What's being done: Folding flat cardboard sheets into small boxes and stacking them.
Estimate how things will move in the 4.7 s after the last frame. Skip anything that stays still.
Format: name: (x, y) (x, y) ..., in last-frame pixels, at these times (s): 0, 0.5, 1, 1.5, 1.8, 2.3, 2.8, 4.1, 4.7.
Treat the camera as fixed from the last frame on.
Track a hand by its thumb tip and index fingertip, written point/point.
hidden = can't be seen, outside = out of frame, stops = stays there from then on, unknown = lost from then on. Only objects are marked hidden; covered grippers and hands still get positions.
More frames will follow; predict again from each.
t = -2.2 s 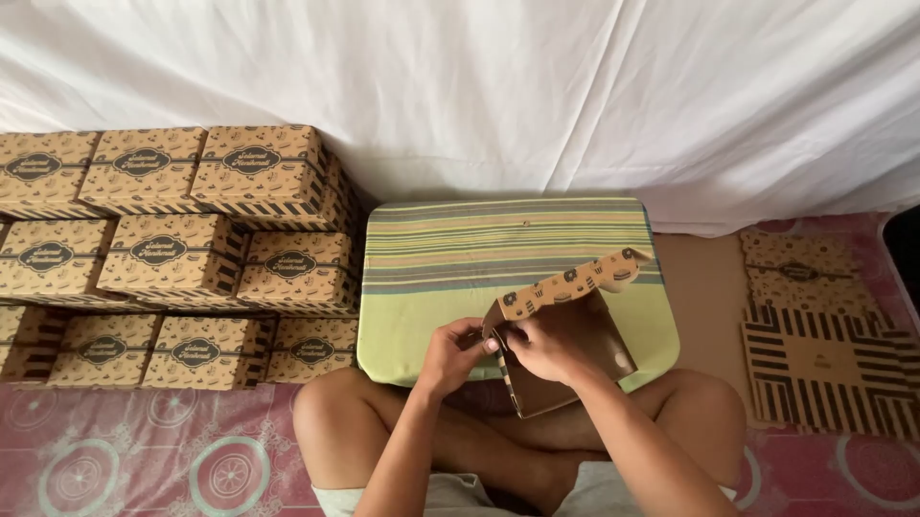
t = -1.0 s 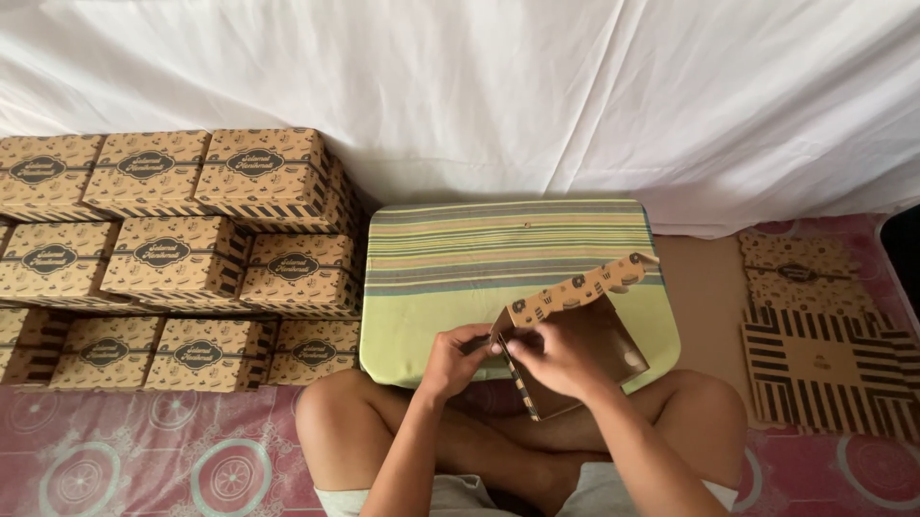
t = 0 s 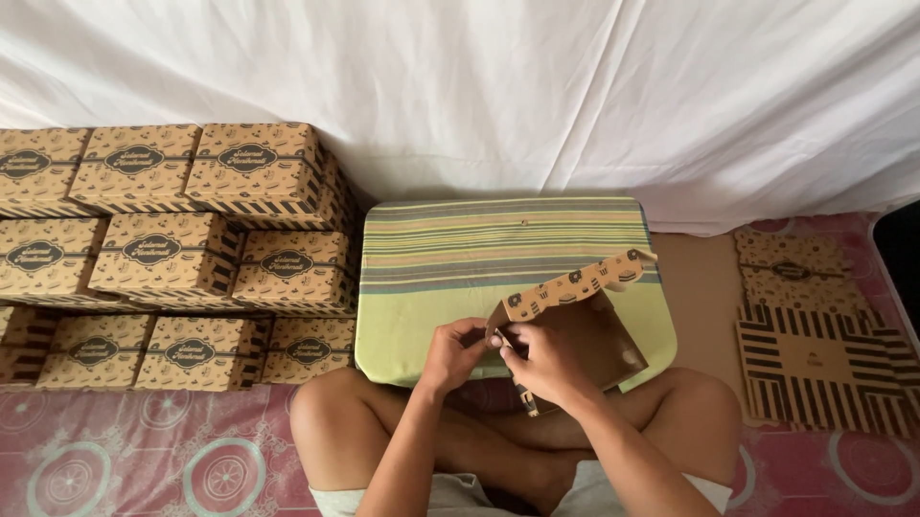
printed brown cardboard box: (569, 335) (563, 327) (537, 308) (522, 315) (525, 309) (527, 310) (545, 315) (540, 311) (526, 324)
left hand: (504, 344)/(501, 332) (493, 336)/(493, 331) (480, 312)/(476, 314) (485, 281)/(465, 238) (445, 270)/(468, 275) (476, 272)/(476, 273) (487, 282)/(493, 255) (454, 257)/(466, 242) (518, 317)/(512, 305)
right hand: (491, 354)/(503, 332) (497, 352)/(508, 322) (612, 281)/(608, 262) (561, 299)/(573, 293) (566, 287)/(574, 284) (573, 286)/(573, 267) (566, 266)/(571, 245) (614, 261)/(615, 249) (584, 288)/(585, 275)

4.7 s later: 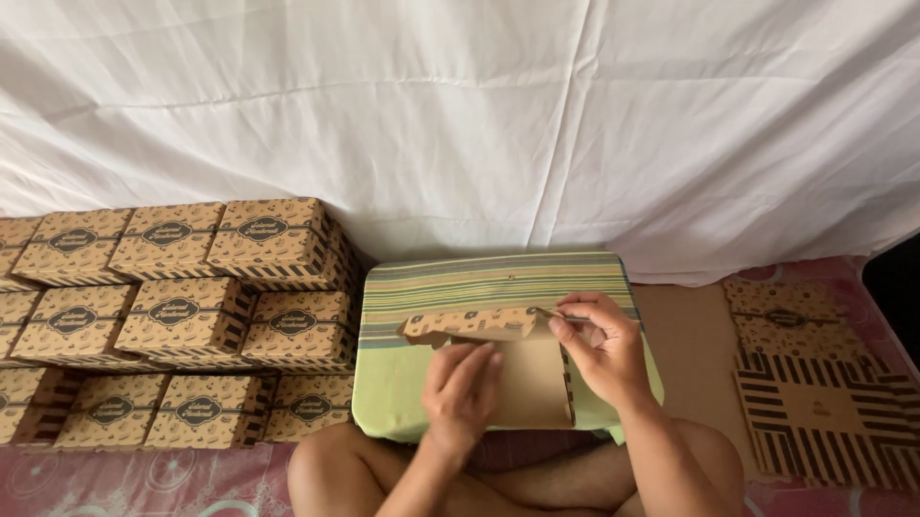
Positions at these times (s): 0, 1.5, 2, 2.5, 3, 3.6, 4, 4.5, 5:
printed brown cardboard box: (503, 362) (492, 380) (493, 381) (488, 384) (497, 383) (498, 370) (498, 362) (501, 353) (505, 349)
left hand: (496, 356)/(488, 344) (517, 364)/(515, 360) (520, 368)/(518, 366) (520, 363)/(516, 362) (509, 354)/(514, 349) (520, 361)/(510, 352) (513, 356)/(514, 351) (511, 353)/(507, 346) (511, 354)/(510, 345)
right hand: (554, 327)/(555, 316) (528, 366)/(526, 356) (530, 371)/(529, 363) (532, 365)/(530, 357) (521, 379)/(529, 348) (518, 370)/(539, 353) (515, 366)/(533, 349) (515, 360)/(535, 350) (514, 357)/(535, 352)

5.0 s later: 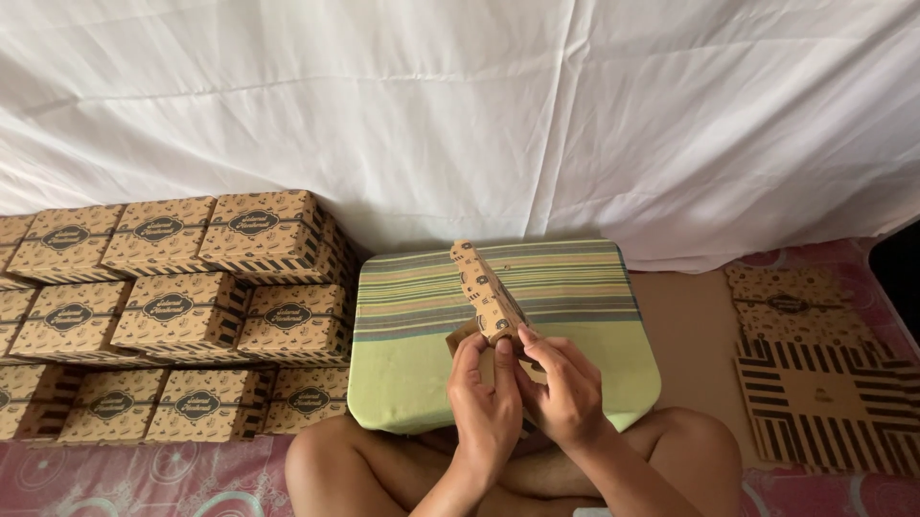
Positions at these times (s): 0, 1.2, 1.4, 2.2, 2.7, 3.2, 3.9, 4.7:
printed brown cardboard box: (499, 342) (500, 345) (499, 343) (501, 340) (501, 344) (500, 330) (548, 347) (556, 345)
left hand: (505, 347)/(504, 338) (508, 342)/(504, 338) (507, 343)/(507, 339) (513, 343)/(515, 344) (528, 355)/(519, 361) (485, 343)/(466, 326) (509, 391)/(478, 368) (501, 342)/(496, 331)
right hand: (509, 350)/(529, 345) (505, 349)/(528, 344) (507, 347)/(528, 343) (515, 342)/(541, 332) (531, 366)/(509, 323) (554, 336)/(538, 329) (618, 301)/(608, 278) (521, 353)/(526, 332)

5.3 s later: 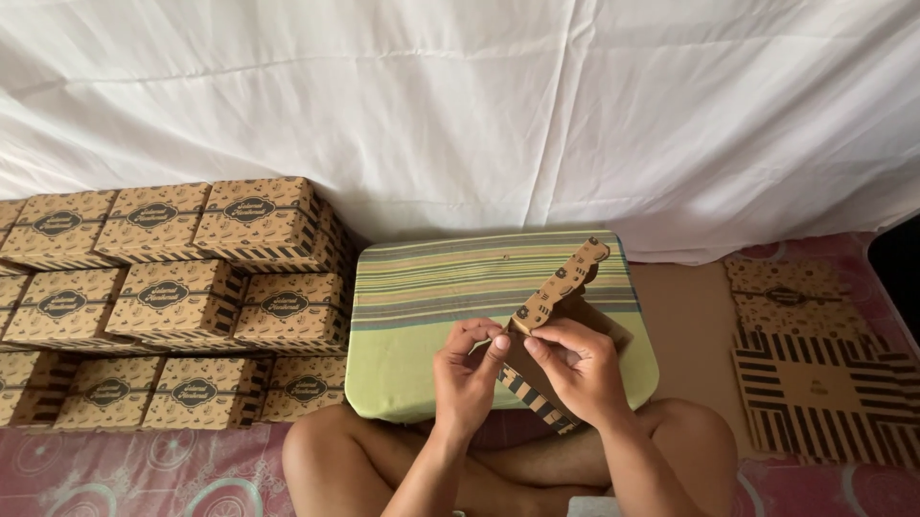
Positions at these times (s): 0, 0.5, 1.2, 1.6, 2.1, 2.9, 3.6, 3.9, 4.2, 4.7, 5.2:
printed brown cardboard box: (563, 339) (566, 350) (569, 359) (572, 362) (583, 364) (583, 356) (578, 356) stops
left hand: (506, 342)/(505, 339) (512, 345)/(511, 340) (523, 351)/(518, 346) (526, 355)/(522, 348) (521, 354)/(527, 342) (539, 355)/(524, 335) (531, 359)/(521, 330) (524, 357)/(514, 335) (512, 350)/(505, 336) stops
right hand: (530, 347)/(527, 340) (523, 353)/(529, 344) (536, 360)/(531, 353) (534, 361)/(531, 353) (542, 355)/(538, 350) (544, 352)/(546, 354) (536, 357)/(528, 350) (531, 359)/(537, 342) (510, 368)/(516, 339) (523, 361)/(523, 353) (521, 361)/(524, 351)

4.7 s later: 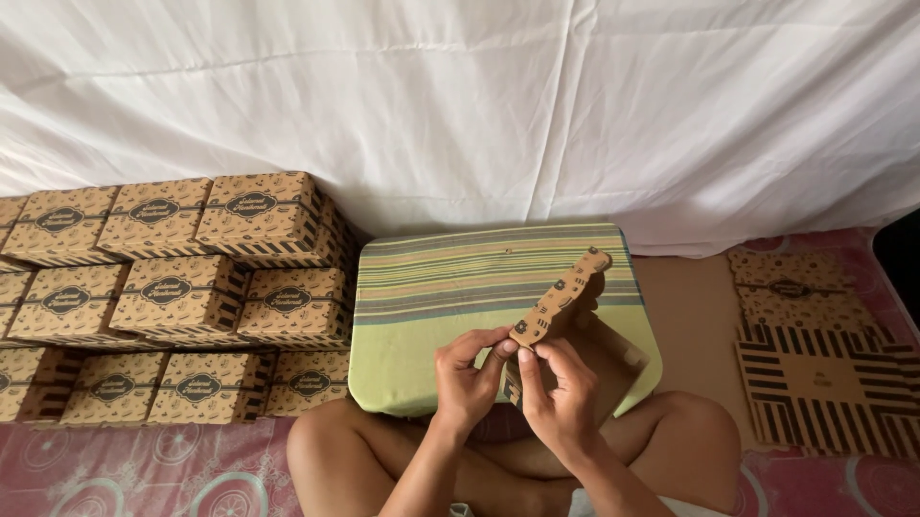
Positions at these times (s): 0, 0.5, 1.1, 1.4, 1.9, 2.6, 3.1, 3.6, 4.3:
printed brown cardboard box: (578, 346) (575, 349) (577, 347) (579, 343) (577, 346) (512, 331) (514, 331) (500, 323) (505, 315)
left hand: (513, 345)/(512, 331) (513, 343)/(510, 329) (512, 346)/(510, 332) (515, 349)/(513, 334) (516, 371)/(516, 342) (456, 299)/(459, 298) (461, 299)/(464, 289) (444, 283)/(436, 264) (450, 257)/(438, 306)
right hand: (522, 356)/(522, 348) (520, 356)/(523, 346) (521, 358)/(516, 348) (522, 355)/(523, 351) (512, 357)/(512, 355) (560, 302)/(558, 281) (543, 309)/(553, 305) (555, 289)/(573, 265) (575, 258)/(588, 277)

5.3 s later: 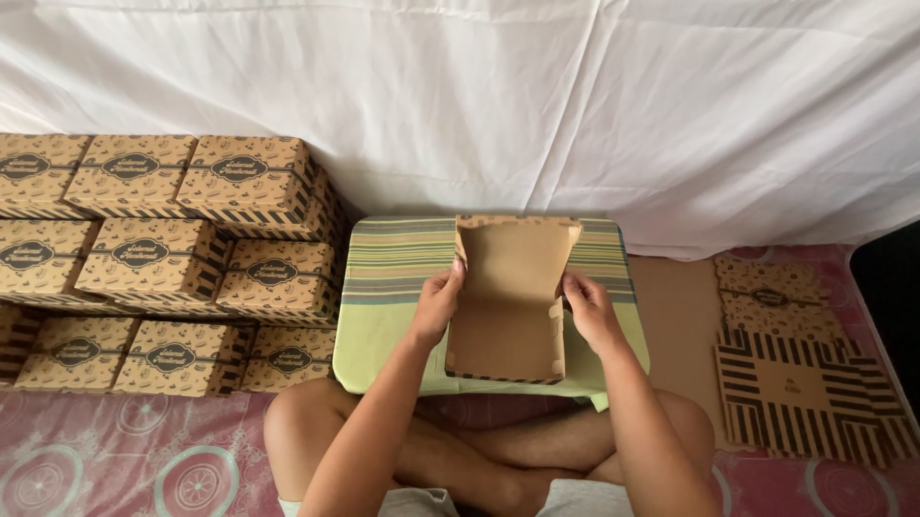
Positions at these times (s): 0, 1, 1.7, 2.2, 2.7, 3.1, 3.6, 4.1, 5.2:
printed brown cardboard box: (509, 302) (513, 314) (511, 301) (512, 301) (515, 340) (511, 360) (514, 313) (514, 308) (521, 302)
left hand: (458, 262)/(467, 291) (497, 312)/(497, 286) (469, 265)/(440, 258) (459, 293)/(464, 267) (453, 350)/(476, 299) (466, 432)/(460, 314) (474, 353)/(455, 297) (481, 340)/(444, 301) (480, 338)/(463, 319)
right hand: (567, 276)/(555, 292) (512, 304)/(504, 288) (584, 261)/(603, 256) (571, 299)/(573, 271) (579, 335)/(564, 311) (577, 353)/(565, 322) (570, 330)/(573, 295) (561, 341)/(572, 306) (518, 363)/(515, 310)

